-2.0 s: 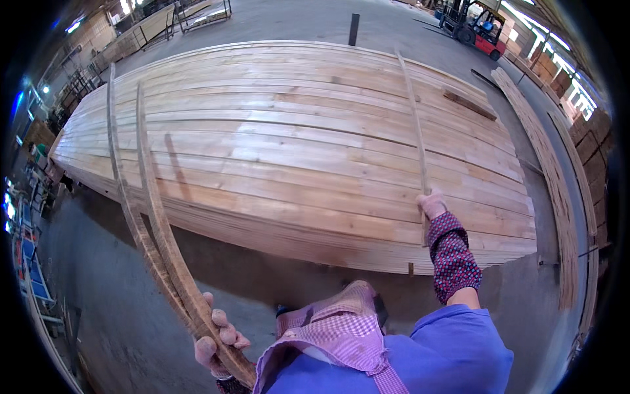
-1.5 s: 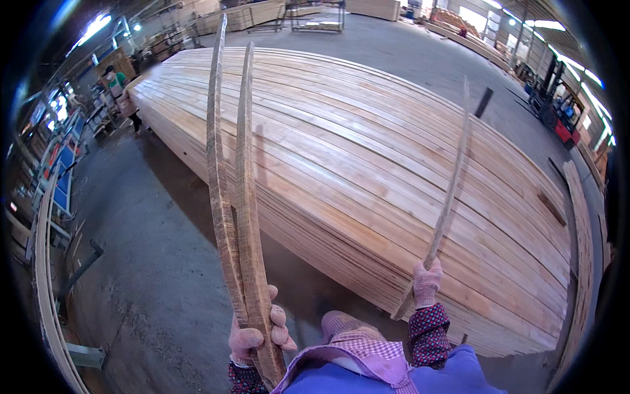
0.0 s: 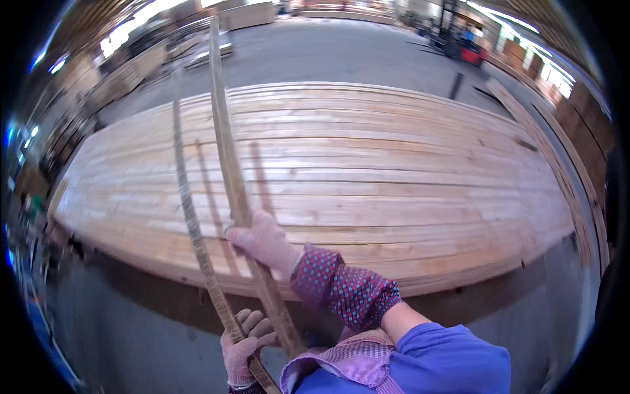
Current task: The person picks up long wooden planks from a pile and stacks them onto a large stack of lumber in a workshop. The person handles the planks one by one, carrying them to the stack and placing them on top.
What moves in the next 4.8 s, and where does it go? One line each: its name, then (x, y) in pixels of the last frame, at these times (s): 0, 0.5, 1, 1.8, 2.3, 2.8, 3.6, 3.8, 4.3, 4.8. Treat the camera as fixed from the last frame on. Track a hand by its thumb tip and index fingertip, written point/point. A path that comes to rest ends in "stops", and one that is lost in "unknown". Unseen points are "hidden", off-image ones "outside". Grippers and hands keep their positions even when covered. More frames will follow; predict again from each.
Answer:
brown wooden spacer stick: (236, 192) (476, 141) (543, 183) stops
rough saw-marked wooden spacer stick: (195, 231) (202, 227) (195, 271) (131, 252) (94, 242) (77, 220) (78, 183) (77, 179) (78, 179) (75, 170)
left hand: (251, 341)/(250, 314) (270, 328)/(255, 309) (253, 346)/(244, 331) (157, 349)/(154, 348) (104, 306)/(103, 309) (80, 273)/(78, 273) (66, 217)/(66, 215) (66, 208)/(67, 206) (65, 215)/(64, 213) (70, 214)/(68, 210)
right hand: (233, 230)/(238, 229) (481, 202)/(495, 197) (275, 283)/(273, 271) (127, 287)/(130, 290) (91, 268)/(94, 270) (70, 237)/(73, 239) (66, 197)/(70, 199) (64, 205)/(67, 206) (71, 210)/(75, 212) (70, 218)/(75, 219)

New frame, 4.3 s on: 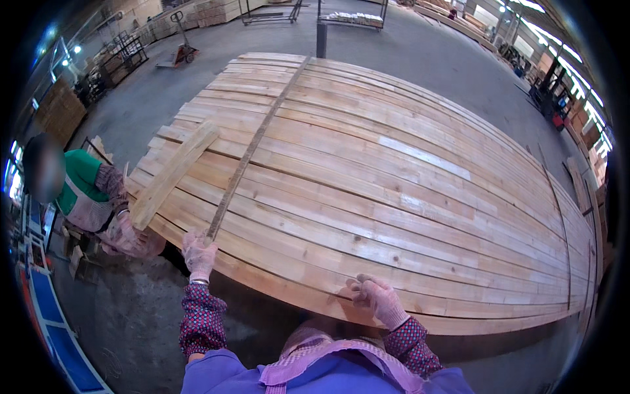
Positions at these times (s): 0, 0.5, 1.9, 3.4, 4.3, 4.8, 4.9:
thin wooden spacer stick: (565, 231) (565, 231) (565, 231) (559, 236) (561, 266) (562, 259) (568, 247)
rough saw-marked wooden spacer stick: (255, 143) (274, 122) (274, 122) (274, 122) (274, 122) hidden hidden
left hand: (214, 244)/(203, 231) (288, 265)/(269, 250) (558, 320)/(559, 308) (556, 298)/(557, 287) (545, 327)/(545, 323) (541, 324)/(541, 320) (543, 321)/(544, 318)
right hand: (366, 284)/(358, 279) (405, 317)/(396, 309) outside (530, 362)/(529, 361) (543, 344)/(539, 347) (536, 354)/(533, 355) (538, 354)/(534, 355)

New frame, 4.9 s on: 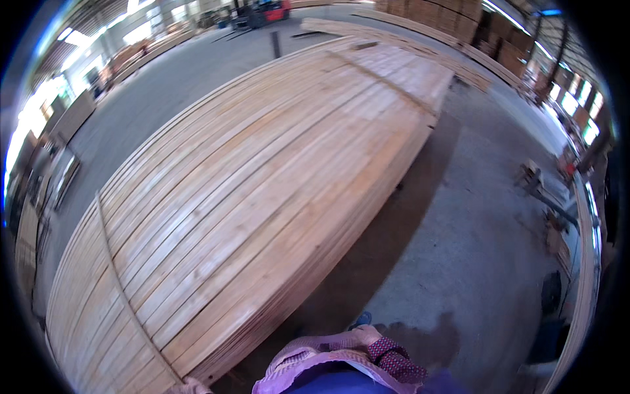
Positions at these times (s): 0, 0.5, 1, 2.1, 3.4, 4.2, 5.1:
brown wooden spacer stick: (384, 81) (384, 81) (384, 81) (374, 77) (364, 72) (354, 76) hidden
left hand: (183, 376)/(172, 376) (290, 311)/(282, 308) (407, 175)/(395, 168) (407, 85)/(398, 77) (396, 74)/(391, 75) (391, 82)/(385, 83) (462, 129)/(457, 131)
right hand: (351, 332)/(354, 331) (430, 312)/(428, 316) (447, 268)/(445, 272) (471, 150)/(470, 153) (455, 151)/(457, 155) (452, 153)/(452, 155) (475, 174)/(474, 181)

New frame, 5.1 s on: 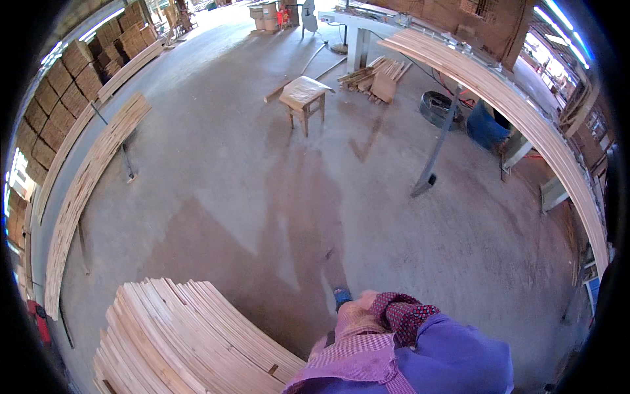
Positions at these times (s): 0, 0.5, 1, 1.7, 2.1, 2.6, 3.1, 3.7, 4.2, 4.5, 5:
wide grey-brown wooden block: hidden hidden hidden hidden hidden hidden hidden hidden hidden (365, 88) (372, 71)
left hand: (272, 327)/(271, 329) (254, 287)/(258, 293) (212, 165)/(213, 170) (223, 144)/(222, 147) (220, 95)/(218, 96) (244, 81)/(243, 82) (286, 58)/(288, 59) (315, 64)/(317, 66) (321, 64)/(321, 66) stops
right hand: (355, 307)/(359, 303) (334, 234)/(341, 236) (310, 169)/(317, 175) (291, 100)/(296, 106) (280, 87)/(285, 93) (292, 81)/(294, 86) (319, 86)/(319, 89) (337, 87)/(335, 92) (343, 90)/(342, 97) (348, 86)/(346, 91) (375, 82)/(374, 85)

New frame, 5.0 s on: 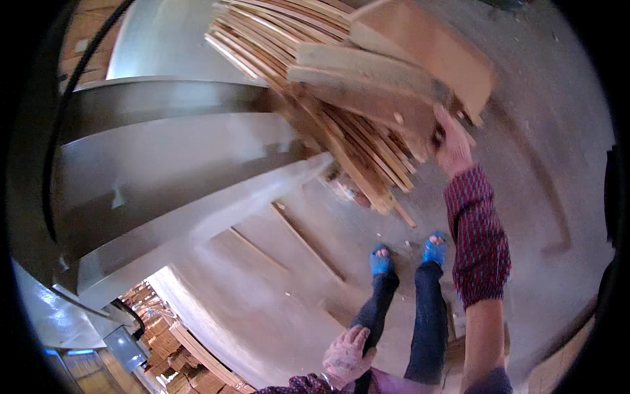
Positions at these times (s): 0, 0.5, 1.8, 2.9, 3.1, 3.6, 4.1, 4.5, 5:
pale wooden strip: hidden hidden hidden (317, 150) (317, 149) (337, 187) (346, 188) (351, 187) (352, 168)
dark brown wooden block: (349, 158) (351, 144) (358, 111) (358, 111) (358, 111) (358, 103) (375, 79) (375, 69) (375, 69)
worn brown wooden block: (335, 158) (335, 158) (343, 146) (353, 134) stops
left hand: (373, 351)/(366, 330) (365, 349)/(358, 329) (367, 348)/(361, 328) (366, 269)/(362, 257) (366, 212)/(367, 213) (392, 277)/(398, 271) (407, 281)/(409, 273) (419, 285)/(420, 277) (417, 271)/(420, 264)
right hand: (441, 108)/(433, 107) (399, 188)/(401, 184) (365, 172)/(362, 177) (365, 243)/(372, 232) (384, 238)/(383, 226) (420, 137)/(415, 136) (432, 118)/(429, 119) (402, 115)/(399, 116) (391, 109)/(387, 112)

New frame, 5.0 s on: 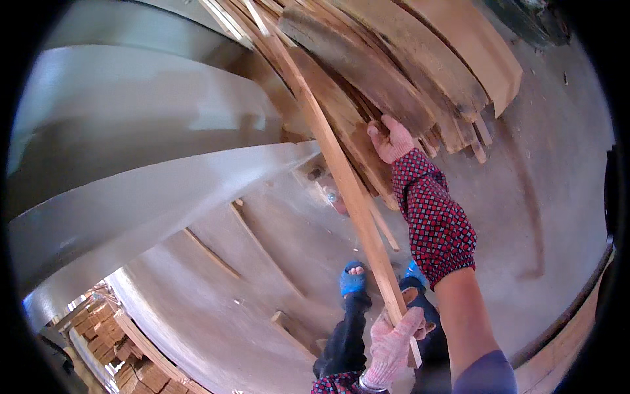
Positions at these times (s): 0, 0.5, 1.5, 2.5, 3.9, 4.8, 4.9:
pale wooden strip: (345, 177) (336, 159) (327, 107) (368, 62) (425, 171) (454, 166) (460, 162)
left hand: (416, 308)/(414, 297) (335, 329)/(344, 325) (406, 235)/(381, 228) (316, 92)/(313, 97) (376, 109)/(389, 105) (494, 43)/(510, 33) (498, 25)/(509, 13)
right hand: (385, 116)/(378, 119) (386, 116)/(377, 124) (350, 182)/(354, 182) (350, 137)/(351, 150) (332, 167)/(330, 166) (382, 161)/(376, 162) (385, 154)/(380, 155)

